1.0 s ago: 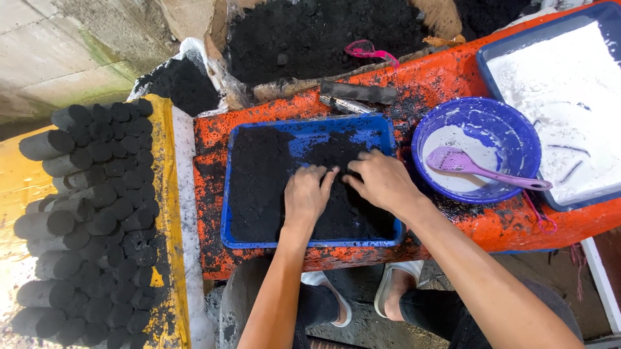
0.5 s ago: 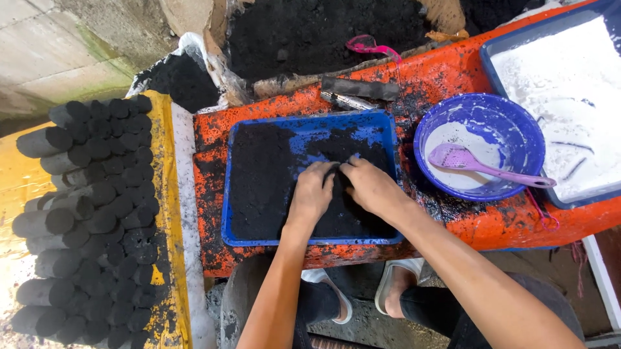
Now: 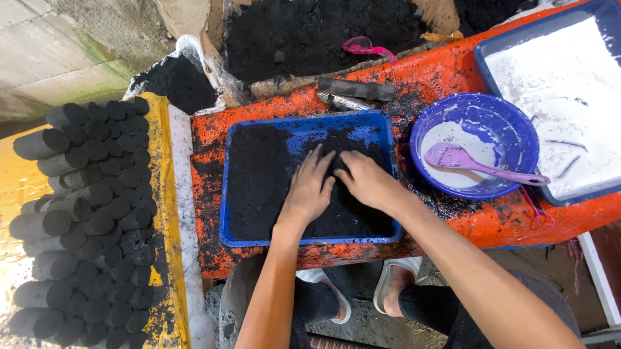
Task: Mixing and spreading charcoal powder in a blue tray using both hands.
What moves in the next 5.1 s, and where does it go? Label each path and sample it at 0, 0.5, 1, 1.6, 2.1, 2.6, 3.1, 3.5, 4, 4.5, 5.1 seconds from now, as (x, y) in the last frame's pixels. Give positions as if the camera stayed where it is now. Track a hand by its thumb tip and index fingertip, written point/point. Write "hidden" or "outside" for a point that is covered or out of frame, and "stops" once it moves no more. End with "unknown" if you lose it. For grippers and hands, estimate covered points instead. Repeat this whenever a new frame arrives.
black charcoal powder mixture: (307, 184) (308, 185) (313, 183) (321, 186) (319, 184) (319, 186) (318, 186) (322, 187) (320, 186) (323, 186) (326, 186)
left hand: (332, 177)/(332, 152) (343, 226)/(329, 172) (333, 180)/(335, 167) (346, 194)/(331, 169) (332, 190)/(332, 174) (341, 171)/(330, 169) (344, 173)/(333, 168) (371, 218)/(350, 171) (349, 174)/(345, 160) (349, 164)/(342, 166) (354, 160)/(349, 154)
right hand: (337, 171)/(342, 169) (345, 168)/(347, 166) (356, 165)/(356, 162) (355, 175)/(356, 159) (353, 183)/(346, 173) (355, 169)/(354, 162) (354, 170)/(353, 167) (355, 161)/(359, 161) (364, 153)/(369, 141) (366, 154)/(370, 140) (368, 148)/(373, 137)

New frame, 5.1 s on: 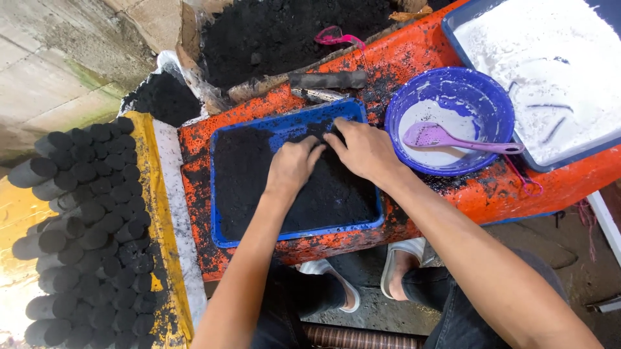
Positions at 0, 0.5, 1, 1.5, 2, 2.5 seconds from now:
left hand: (322, 150)/(318, 144) (338, 172)/(340, 155) (313, 153)/(318, 136) (318, 153)/(321, 138) (315, 155)/(316, 144) (355, 192)/(344, 157)

